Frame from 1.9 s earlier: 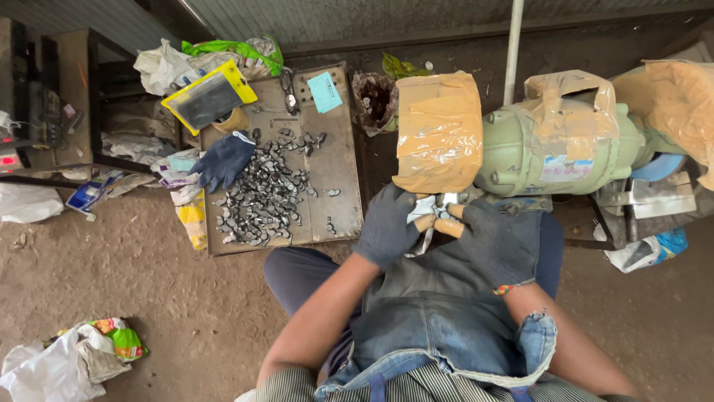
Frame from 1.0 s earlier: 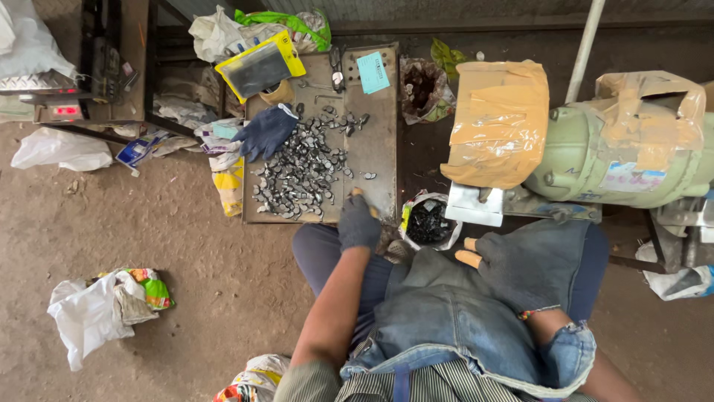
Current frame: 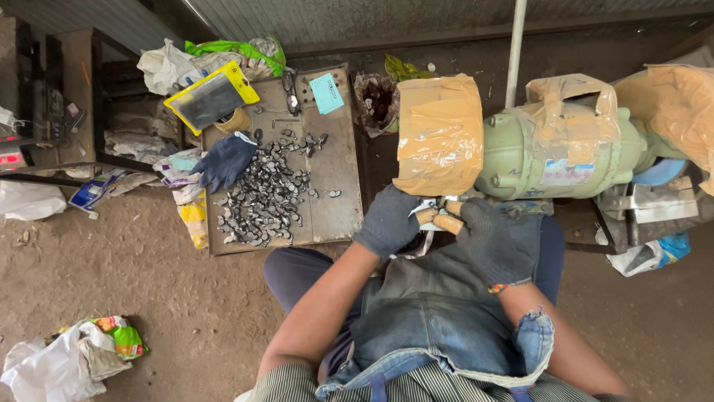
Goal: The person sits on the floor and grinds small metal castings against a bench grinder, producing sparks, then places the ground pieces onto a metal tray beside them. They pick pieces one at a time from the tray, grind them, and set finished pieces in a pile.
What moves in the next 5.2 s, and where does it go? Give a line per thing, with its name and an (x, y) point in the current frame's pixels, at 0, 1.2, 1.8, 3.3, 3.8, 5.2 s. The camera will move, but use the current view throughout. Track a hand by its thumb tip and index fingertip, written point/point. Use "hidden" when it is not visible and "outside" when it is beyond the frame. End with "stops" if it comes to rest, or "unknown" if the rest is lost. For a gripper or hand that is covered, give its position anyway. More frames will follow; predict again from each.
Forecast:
small metal casting: (335, 193) hidden (436, 215) hidden hidden hidden
small metal casting: (314, 193) (314, 193) (314, 193) hidden hidden (438, 207)
left hand: (432, 214)/(429, 196) (351, 215)/(355, 199) (426, 226)/(423, 206) (323, 210)/(324, 192) (344, 220)/(344, 206) (426, 212)/(429, 197)
right hand: (443, 220)/(447, 206) (426, 265)/(431, 248) (444, 233)/(450, 219) (423, 253)/(427, 235) (430, 260)/(427, 238) (437, 220)/(442, 205)

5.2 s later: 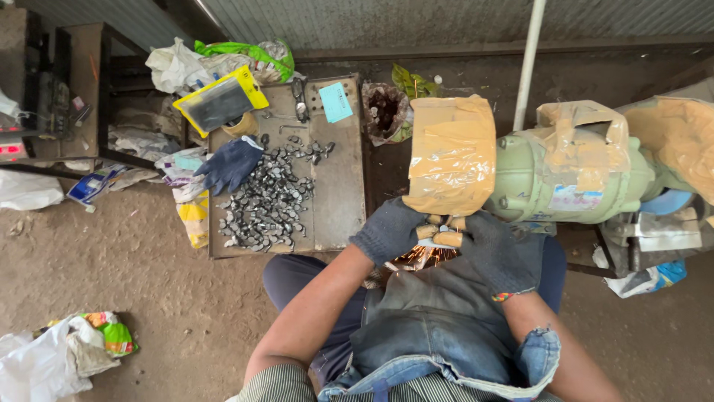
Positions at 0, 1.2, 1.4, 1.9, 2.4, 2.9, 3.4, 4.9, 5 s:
pile of small metal castings: (268, 202) (253, 209) (259, 207) (267, 211) (263, 210) (256, 215) (291, 209) (303, 213) (307, 214)
left hand: (431, 230)/(435, 214) (319, 142)/(287, 126) (336, 162)/(324, 145) (356, 201)/(352, 185) (342, 153)/(332, 137) (314, 179)/(307, 175) (255, 156)/(218, 139) (279, 163)/(265, 148) (291, 178)/(267, 156)
right hand: (442, 238)/(447, 223) (463, 286)/(470, 274) (460, 289)/(468, 271) (465, 290)/(475, 280) (466, 288)/(475, 276) (467, 289)/(478, 277) (461, 284)/(474, 272) (465, 281)/(474, 270) (468, 278)/(472, 266)

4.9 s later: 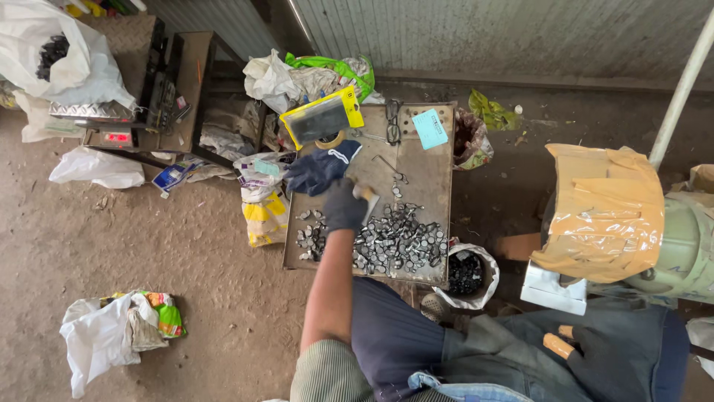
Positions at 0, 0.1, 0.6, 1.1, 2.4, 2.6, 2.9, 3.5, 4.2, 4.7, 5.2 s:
dark blue work glove: (320, 168) (320, 168) (335, 159) (338, 159) (344, 168) (340, 174) (341, 166) (340, 158) (333, 166) stops
pile of small metal castings: (390, 240) (392, 241) (389, 240) (389, 240) (389, 240) (389, 240) (389, 240) (389, 240) (394, 242) (407, 241) (414, 244)
left hand: (369, 184)/(356, 168) (377, 201)/(355, 175) (338, 161)/(304, 132) (332, 161)/(310, 142) (345, 180)/(309, 161) (318, 196)/(288, 186) (359, 191)/(348, 186) (348, 159)/(309, 151) (357, 210)/(324, 203) (389, 206)/(372, 200) (388, 204)/(389, 197)
right hand: (553, 340)/(561, 328) (558, 338)/(560, 323) (549, 337)/(561, 326) (546, 339)/(561, 327) (548, 334)/(557, 317) (550, 337)/(557, 321) (550, 335)/(557, 318) (544, 336)/(558, 323) (544, 332)/(557, 320) (543, 329)/(557, 318) (540, 346)/(545, 326)

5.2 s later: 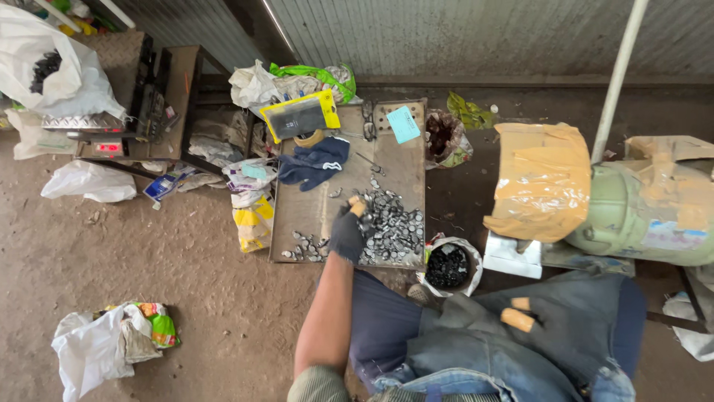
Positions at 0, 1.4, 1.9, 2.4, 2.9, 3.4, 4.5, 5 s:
handful of small metal castings: hidden hidden hidden (458, 317) (459, 270) hidden (453, 318) (468, 330)
left hand: (364, 194)/(365, 188) (505, 255)/(502, 243) (489, 258)/(495, 245) (479, 341)/(486, 309) (488, 278)/(477, 264) (496, 258)/(496, 251) (433, 280)/(463, 286) (480, 310)/(488, 303)
right hand: (508, 316)/(514, 299) (515, 267)/(525, 254) (516, 260)/(519, 242) (486, 331)/(473, 305) (526, 281)/(522, 260) (517, 266)/(516, 247) (481, 316)/(470, 289) (511, 316)/(500, 301)

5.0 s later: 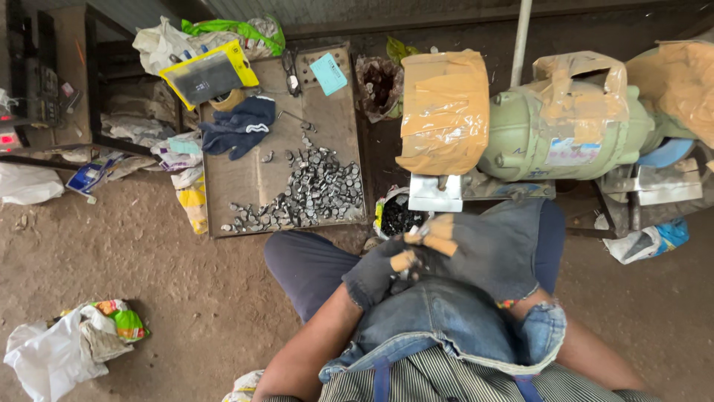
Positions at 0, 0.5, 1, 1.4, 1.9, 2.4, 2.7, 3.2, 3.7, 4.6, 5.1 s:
small metal casting: (422, 230) (441, 191) (437, 191) (421, 232) hidden hidden hidden hidden hidden hidden hidden
small metal casting: hidden hidden hidden hidden (419, 231) (441, 194) (442, 190) (433, 219) hidden hidden hidden
handful of small metal castings: (408, 271) (402, 263) (395, 255) (390, 249) (412, 261) hidden hidden hidden (400, 252) hidden hidden
left hand: (416, 251)/(426, 243) (424, 196)/(425, 183) (426, 196)/(423, 187) (382, 225)/(397, 236) (408, 236)/(418, 231) (425, 202)/(413, 186) (430, 197)/(422, 183) (423, 221)/(417, 212) (388, 224)/(413, 228) (430, 208)/(418, 198) (426, 200)/(425, 188)
right hand: (436, 251)/(424, 238) (445, 211)/(455, 196) (439, 197)/(439, 181) (430, 242)/(432, 230) (424, 234)/(412, 229) (444, 213)/(450, 195) (441, 212)/(442, 195) (434, 237)/(439, 217) (408, 262)/(404, 234) (445, 217)/(452, 197) (438, 204)/(442, 187)

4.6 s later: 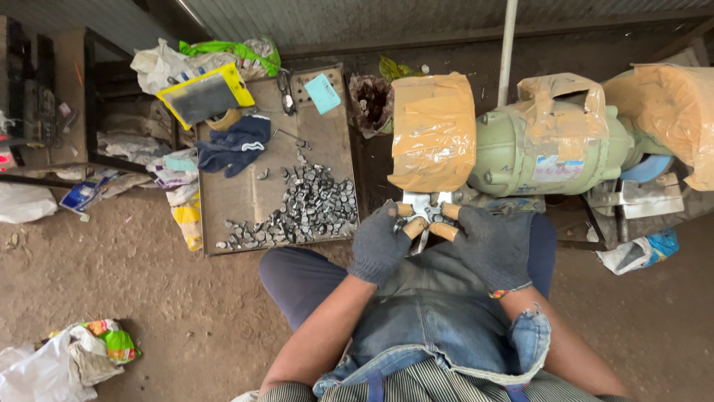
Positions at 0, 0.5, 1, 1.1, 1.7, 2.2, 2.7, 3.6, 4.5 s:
small metal casting: (433, 212) (432, 208) (416, 244) hidden hidden hidden hidden hidden hidden
small metal casting: hidden hidden hidden hidden (437, 219) (437, 209) (429, 206) hidden hidden
small metal casting: hidden hidden hidden hidden hidden hidden hidden (424, 234) (432, 208)
left hand: (423, 224)/(411, 214) (419, 216)/(418, 203) (382, 238)/(396, 246) (373, 242)/(399, 255) (406, 235)/(396, 218) (425, 214)/(416, 197) (406, 219)/(411, 206) (399, 235)/(402, 208) (420, 214)/(418, 202)
right hand: (437, 233)/(444, 213) (430, 220)/(433, 203) (422, 259)/(425, 244) (412, 267)/(412, 247) (452, 249)/(441, 228) (432, 221)/(441, 206) (430, 216)/(435, 198) (430, 254)/(431, 231) (434, 215)/(430, 196)

